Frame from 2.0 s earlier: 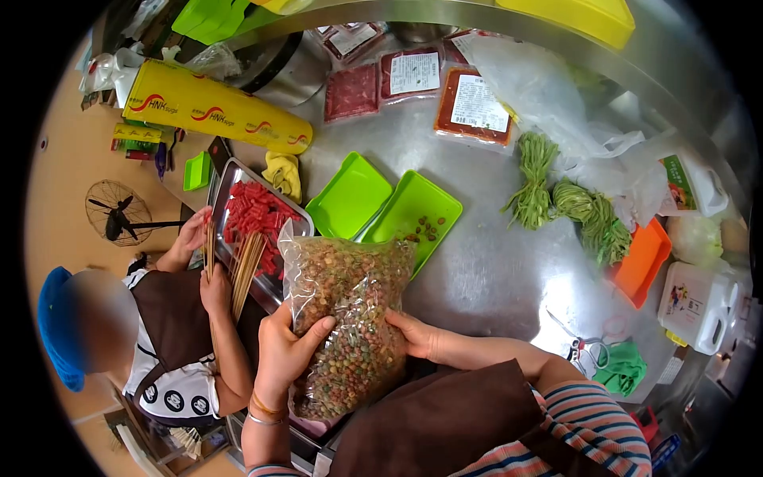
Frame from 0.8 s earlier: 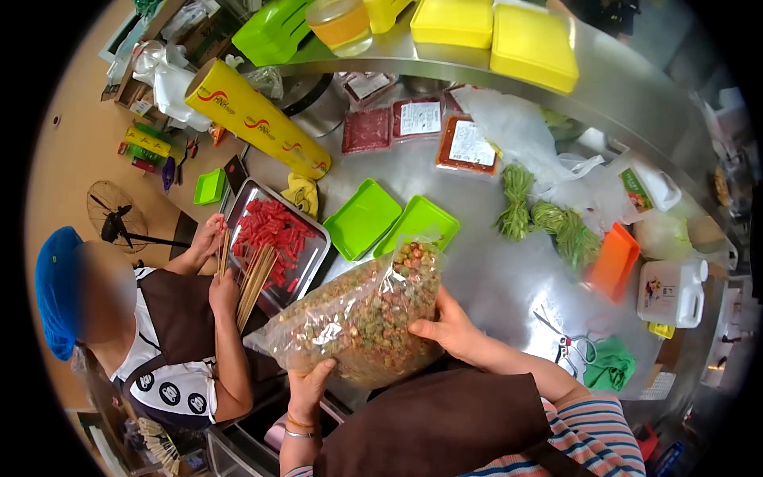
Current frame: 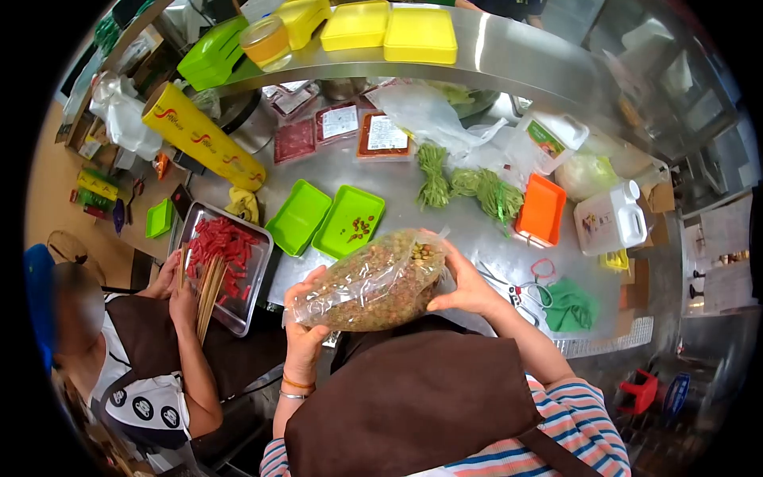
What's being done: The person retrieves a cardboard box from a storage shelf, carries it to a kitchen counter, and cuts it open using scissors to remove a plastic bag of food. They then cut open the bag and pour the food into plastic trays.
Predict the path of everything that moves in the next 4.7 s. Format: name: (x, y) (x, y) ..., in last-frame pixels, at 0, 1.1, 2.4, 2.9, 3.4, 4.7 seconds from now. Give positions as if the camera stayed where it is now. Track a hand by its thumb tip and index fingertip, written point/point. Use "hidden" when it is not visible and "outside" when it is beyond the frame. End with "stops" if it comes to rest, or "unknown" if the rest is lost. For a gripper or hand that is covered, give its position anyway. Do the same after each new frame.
clear plastic bag of mixed beans: (372, 284) (378, 284) (368, 292) (367, 293) (362, 293) (351, 299)
metal kitchen scissors: (515, 291) (549, 277) (507, 259) (475, 252) (440, 260) (363, 314)
left hand: (329, 334)/(308, 279) (326, 316)/(314, 288) (316, 316)/(319, 299) (318, 319)/(320, 301) (315, 319)/(320, 298) (358, 341)/(313, 274)
right hand: (427, 306)/(429, 234) (538, 298)/(543, 265) (554, 285)/(527, 232) (513, 275)/(497, 225) (471, 278)/(453, 234) (388, 344)/(383, 290)

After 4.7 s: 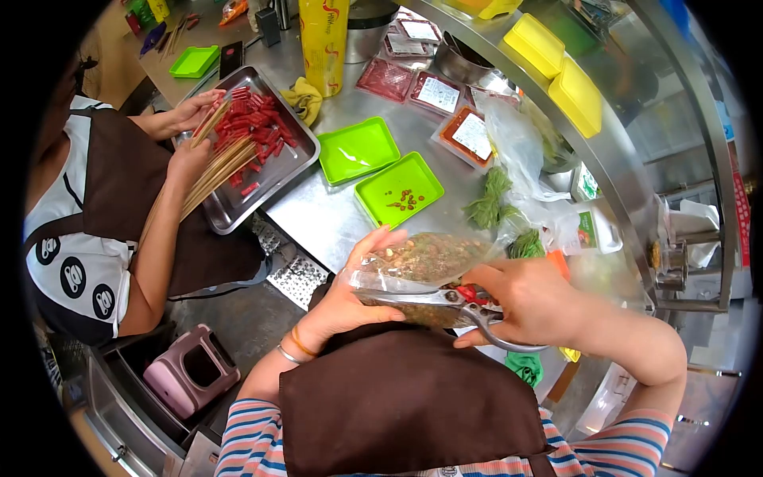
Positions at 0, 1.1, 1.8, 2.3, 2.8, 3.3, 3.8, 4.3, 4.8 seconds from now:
clear plastic bag of mixed beans: (420, 274) (443, 281) (443, 282) (428, 283) (419, 278) (417, 275) (444, 275) (436, 278) (432, 278)
metal kitchen scissors: (453, 301) (533, 347) (476, 339) stops
orange rubber band: (303, 345) (305, 350) (330, 360) (318, 354) (310, 348) stops
left hand: (404, 320)/(388, 225) (396, 287)/(393, 256) (375, 262)/(391, 251) (375, 260)/(393, 248) (376, 255)/(394, 254) (378, 255)/(395, 249) (378, 258)/(392, 244) (379, 260)/(392, 248) (380, 263)/(393, 251)
right hand: (466, 341)/(480, 287) (537, 373)/(542, 349) (516, 306)/(518, 294) (469, 282)/(463, 272) (440, 272)/(447, 265) (449, 272)/(453, 264) outside (498, 282)/(495, 265) (474, 303)/(475, 299)

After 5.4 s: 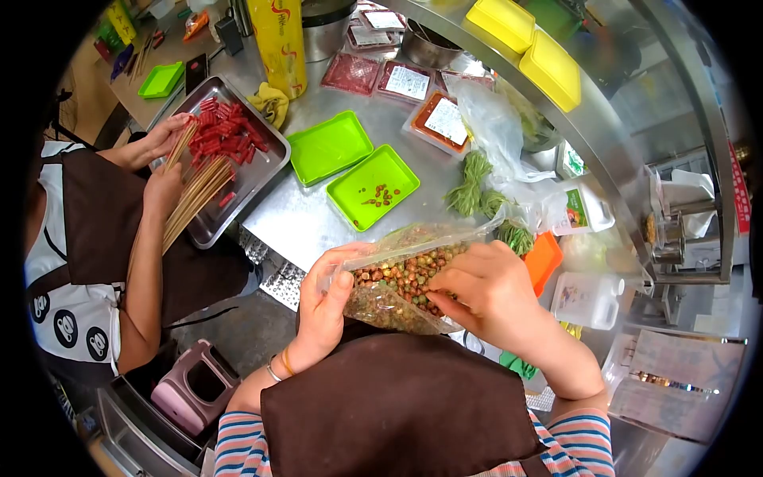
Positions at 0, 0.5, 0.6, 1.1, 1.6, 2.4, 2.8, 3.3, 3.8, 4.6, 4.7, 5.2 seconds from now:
clear plastic bag of mixed beans: (403, 281) (424, 276) (419, 279) (394, 251) (322, 258) (331, 243) (365, 226) (356, 235) (313, 266) (288, 203) (285, 201) (280, 200)
orange rubber band: (287, 361) (294, 364) (296, 361) (295, 327) (250, 352) (276, 299) (282, 319) (279, 345) (252, 365) (230, 237) (232, 223) (231, 216)
left hand: (349, 273)/(363, 256) (351, 281)/(360, 251) (365, 300)/(363, 242) (371, 312)/(350, 245) (305, 244)/(300, 221) (334, 221)/(338, 190) (336, 240)/(342, 204) (327, 255)/(329, 218) (291, 270)/(289, 250) (288, 151)/(289, 134) (290, 145)/(289, 130) (283, 147)/(285, 124)
right hand: (442, 295)/(447, 291) (580, 447)/(547, 450) (562, 328)/(543, 307) (424, 301)/(420, 237) (347, 278)/(318, 269) (315, 273)/(287, 274) unknown

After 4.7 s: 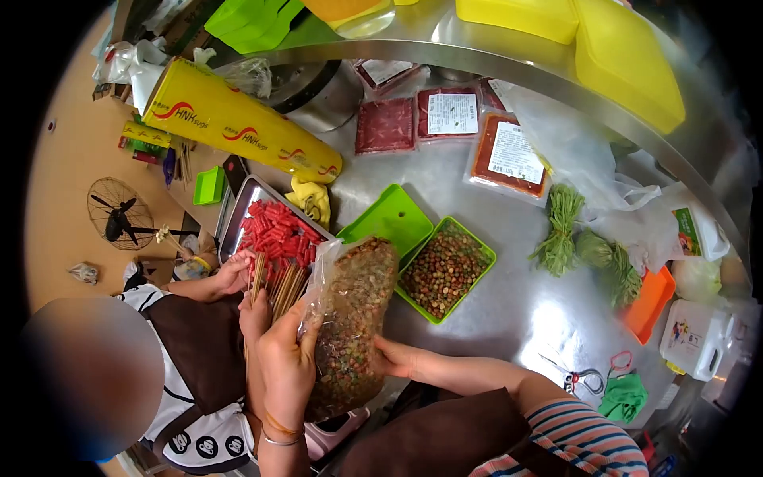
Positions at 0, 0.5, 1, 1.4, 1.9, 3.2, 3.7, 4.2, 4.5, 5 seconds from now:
clear plastic bag of mixed beans: (348, 324) (342, 328) (339, 340) (345, 335) (334, 343) (452, 392) (543, 379) (538, 392) (567, 403) (587, 365)
orange rubber band: (283, 426) (277, 430) (280, 440) (283, 434) (284, 445) outside (388, 441) (397, 425) (408, 440) (456, 420)
left hand: (314, 321)/(309, 298) (308, 323)/(301, 298) (307, 343)/(298, 320) (311, 330)/(302, 305) (296, 346)/(293, 333) (395, 446)/(388, 399) (472, 414)/(475, 354) (493, 387)/(508, 367) (511, 390)/(540, 380) (558, 421)/(617, 307)
right hand: (365, 333)/(346, 335) (358, 340)/(332, 345) (350, 349)/(333, 355) (357, 340)/(334, 344) (351, 351)/(333, 354) (490, 416)/(505, 367) (539, 427)/(616, 354) (555, 397)/(604, 365) (616, 394)/(629, 380) (609, 346)/(617, 319)

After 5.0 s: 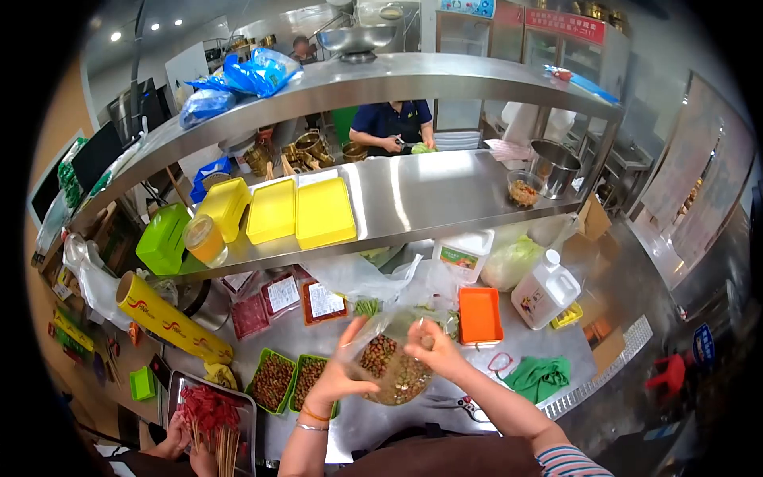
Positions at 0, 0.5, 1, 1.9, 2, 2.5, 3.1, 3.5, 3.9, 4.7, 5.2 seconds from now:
clear plastic bag of mixed beans: (391, 360) (395, 371) (399, 378) (371, 363) (371, 368) (378, 373) (384, 377) (399, 380) stops
orange rubber band: (315, 414) hidden hidden (351, 396) (348, 398) (368, 393) (369, 394) (395, 346) (422, 341) (421, 335) (399, 340)
left hand: (382, 390)/(362, 318) (369, 361)/(371, 349) (392, 373)/(372, 324) (414, 343)/(396, 307) (407, 342)/(396, 309) (416, 328)/(406, 320) (414, 325)/(405, 315) (417, 334)/(411, 319) (411, 352)/(402, 339) (406, 357)/(396, 342) (395, 361)/(382, 343)
right hand: (405, 345)/(409, 332) (391, 373)/(394, 319) (396, 364)/(401, 349) (386, 389)/(393, 334) (398, 384)/(391, 335) (376, 404)/(378, 397) (383, 396)/(383, 394) (440, 346)/(413, 346) (451, 335)/(442, 335) (451, 289)/(445, 307) (447, 312)/(426, 300)

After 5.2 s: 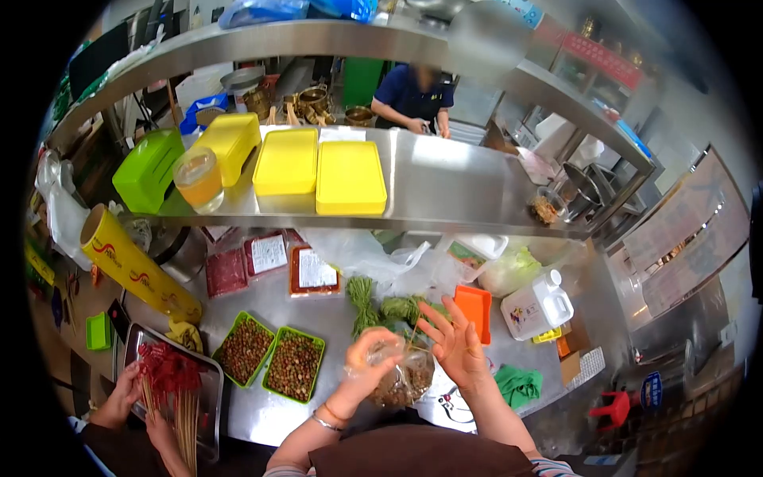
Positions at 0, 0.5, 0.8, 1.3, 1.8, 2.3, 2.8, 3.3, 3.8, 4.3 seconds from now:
clear plastic bag of mixed beans: (399, 376) (387, 384) (384, 389) (375, 384) (392, 383) (387, 384) (395, 389) (417, 384) (430, 386) (418, 385)
orange rubber band: (412, 335) (389, 349) (371, 357) (365, 344) (400, 351) (392, 357) (408, 367) (432, 371) (434, 370) (433, 354)
left hand: (402, 357)/(391, 336) (394, 366)/(393, 344) (360, 359)/(372, 350) (347, 318)/(345, 336) (377, 345)/(390, 339) (370, 341)/(388, 323) (410, 376)/(421, 345) (420, 388)/(445, 359) (417, 368)/(434, 354) (416, 373)/(429, 368)
right hand: (473, 316)/(446, 298) (379, 380)/(378, 314) (383, 364)/(361, 326) (396, 381)/(388, 371) (407, 357)/(405, 348) (402, 364)/(406, 354) (410, 378)/(412, 357) (427, 395)/(431, 384) (444, 401)/(431, 391) (456, 349)/(452, 358)

